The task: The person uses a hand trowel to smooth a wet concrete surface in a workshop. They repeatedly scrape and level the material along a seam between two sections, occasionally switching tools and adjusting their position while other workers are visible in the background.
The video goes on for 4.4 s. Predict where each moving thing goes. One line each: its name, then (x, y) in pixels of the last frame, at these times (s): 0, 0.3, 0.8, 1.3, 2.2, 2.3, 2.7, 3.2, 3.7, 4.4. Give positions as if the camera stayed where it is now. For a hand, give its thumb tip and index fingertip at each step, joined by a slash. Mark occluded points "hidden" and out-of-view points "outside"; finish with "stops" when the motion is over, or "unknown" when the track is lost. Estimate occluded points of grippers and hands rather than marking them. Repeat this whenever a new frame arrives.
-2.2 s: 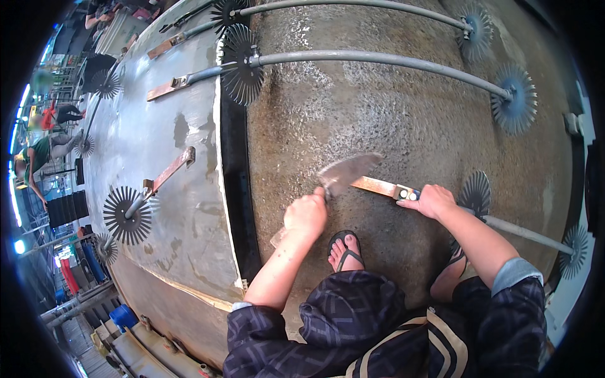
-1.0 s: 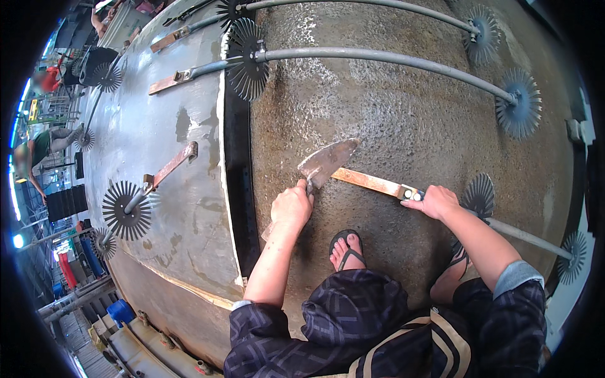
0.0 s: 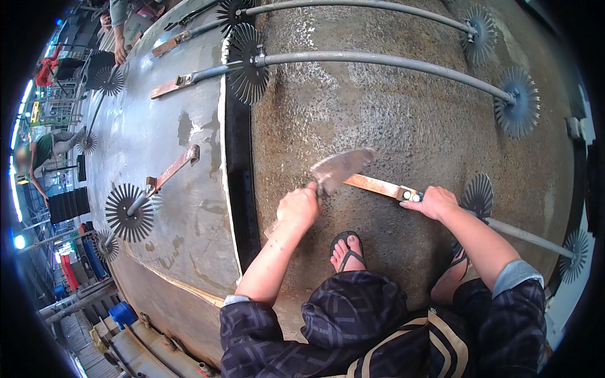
pointed steel hand trowel: (325, 179) (318, 175) (318, 172) (310, 171) (322, 174) (332, 182) (314, 173) (321, 178) (319, 177) (314, 171)
left hand: (314, 199)/(307, 190) (315, 199)/(307, 191) (312, 195)/(303, 186) (304, 191)/(296, 186) (315, 197)/(307, 189) (317, 199)/(310, 192) (309, 196)/(300, 188) (315, 199)/(306, 191) (310, 197)/(303, 189) (308, 197)/(300, 188)

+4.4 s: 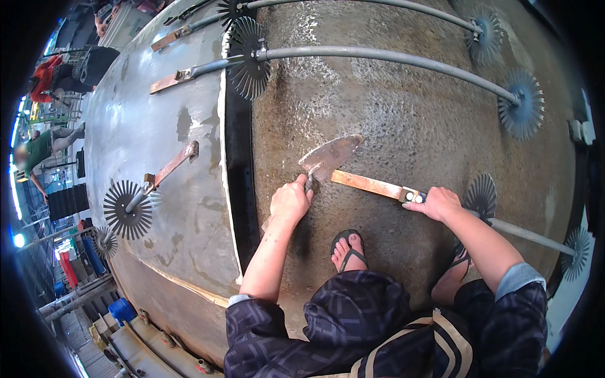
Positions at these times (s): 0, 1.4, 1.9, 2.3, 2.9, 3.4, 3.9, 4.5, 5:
pointed steel hand trowel: (317, 168) (334, 184) (305, 169) (327, 181) (321, 173) (345, 185) (307, 171) (322, 174) (305, 171)
left hand: (310, 194)/(303, 184) (320, 204)/(313, 195) (304, 192)/(294, 185) (317, 203)/(309, 196) (315, 197)/(305, 190) (328, 202)/(320, 197) (306, 196)/(294, 189) (317, 199)/(306, 192) (303, 196)/(293, 188)

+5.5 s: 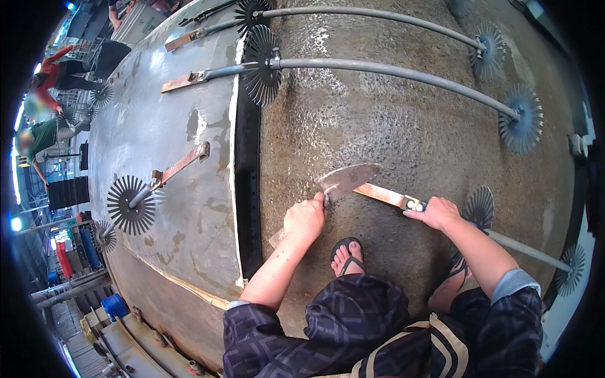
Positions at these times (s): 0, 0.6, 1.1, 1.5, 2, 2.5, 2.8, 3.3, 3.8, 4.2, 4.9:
pointed steel hand trowel: (332, 188) (327, 184) (321, 182) (317, 183) (320, 179) (316, 181) (332, 195) (311, 190) (297, 198) stops
metal rod with spoked discs and copper hook: (493, 235) (492, 235) (492, 234) (493, 236) (493, 236) (494, 238) (496, 239) (504, 246) (498, 233) (504, 195) outside
left hand: (318, 208)/(310, 200) (324, 210)/(316, 201) (310, 202)/(304, 200) (313, 207)/(303, 200) (314, 206)/(307, 200) (313, 205)/(304, 197) (324, 214)/(315, 207) (317, 212)/(307, 206) (357, 200)/(359, 183) (375, 225)/(366, 210) (366, 203)/(353, 192)
right hand: (406, 215)/(434, 217) (406, 216)/(433, 217) (406, 215)/(432, 217) (406, 215)/(433, 216) (407, 215)/(432, 217) (407, 215)/(434, 213) (408, 214)/(435, 211) (408, 215)/(435, 210) (387, 216)/(418, 203) (397, 231)/(429, 200) (379, 179)/(361, 121)

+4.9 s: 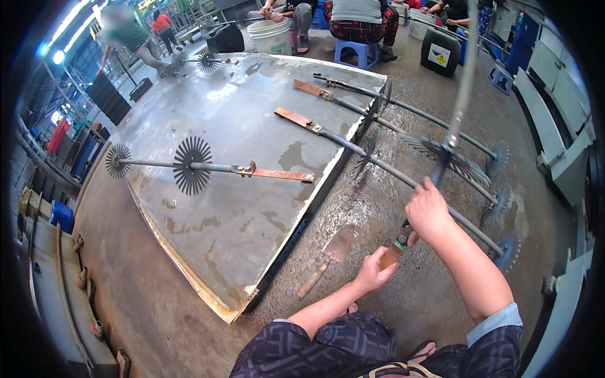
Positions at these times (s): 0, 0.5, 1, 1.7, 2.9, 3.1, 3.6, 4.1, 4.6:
pointed steel hand trowel: (333, 252) (333, 252) (333, 252) (333, 252) (335, 249) (333, 255) (332, 248) (309, 256) (316, 241)
metal rod with spoked discs and copper hook: (454, 132) (282, 47) (208, 71) (202, 111) (219, 104) stops
metal rod with spoked discs and copper hook: (394, 172) (394, 172) (394, 172) (394, 172) (392, 177) (396, 188) (481, 272) (480, 298) (472, 303)
left hand: (396, 265)/(391, 256) (314, 177)/(306, 176) (253, 133)/(250, 137) (251, 135)/(249, 138) (330, 263)/(317, 246) (327, 275)/(316, 267) (330, 267)/(321, 262) (314, 272)/(305, 270) (316, 255)/(308, 253)
right hand: (416, 248)/(419, 215) (435, 239)/(439, 224) (502, 335)/(507, 335) (489, 374)/outside (399, 190)/(407, 182) (408, 198)/(413, 195) (489, 282)/(495, 279) (490, 305)/(494, 303) (485, 310)/(490, 305)

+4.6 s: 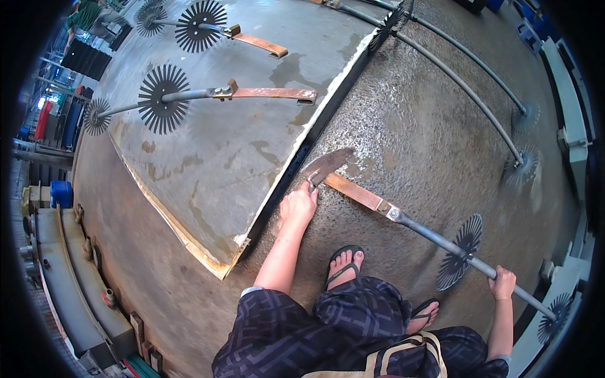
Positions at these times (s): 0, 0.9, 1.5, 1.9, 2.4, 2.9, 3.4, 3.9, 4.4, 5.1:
pointed steel hand trowel: (317, 175) (323, 172) (326, 166) (340, 174) (342, 173) (350, 183) (337, 176) (330, 172) (337, 176) (344, 178)
left hand: (317, 192)/(307, 188) (319, 191)/(310, 186) (322, 185)/(313, 179) (333, 185)/(322, 177) (336, 187)/(327, 180) (341, 195)/(331, 188) (333, 192)/(324, 192) (333, 190)/(324, 191) (336, 195)/(326, 197) (347, 196)/(340, 197)

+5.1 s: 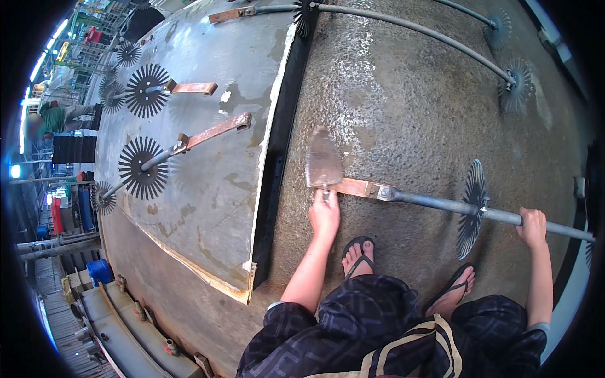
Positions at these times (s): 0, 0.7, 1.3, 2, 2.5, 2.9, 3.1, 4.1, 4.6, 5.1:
pointed steel hand trowel: (324, 176) (325, 175) (335, 177) (295, 172) (296, 171) (296, 170) (304, 174) (305, 171) (305, 169) (298, 173)
left hand: (335, 191)/(330, 194) (336, 192)/(330, 194) (338, 195)/(332, 198) (309, 186)/(303, 189) (306, 184)/(301, 189) (307, 184)/(303, 188) (312, 187)/(307, 190) (318, 185)/(311, 190) (319, 185)/(312, 190) (310, 189)/(302, 191)

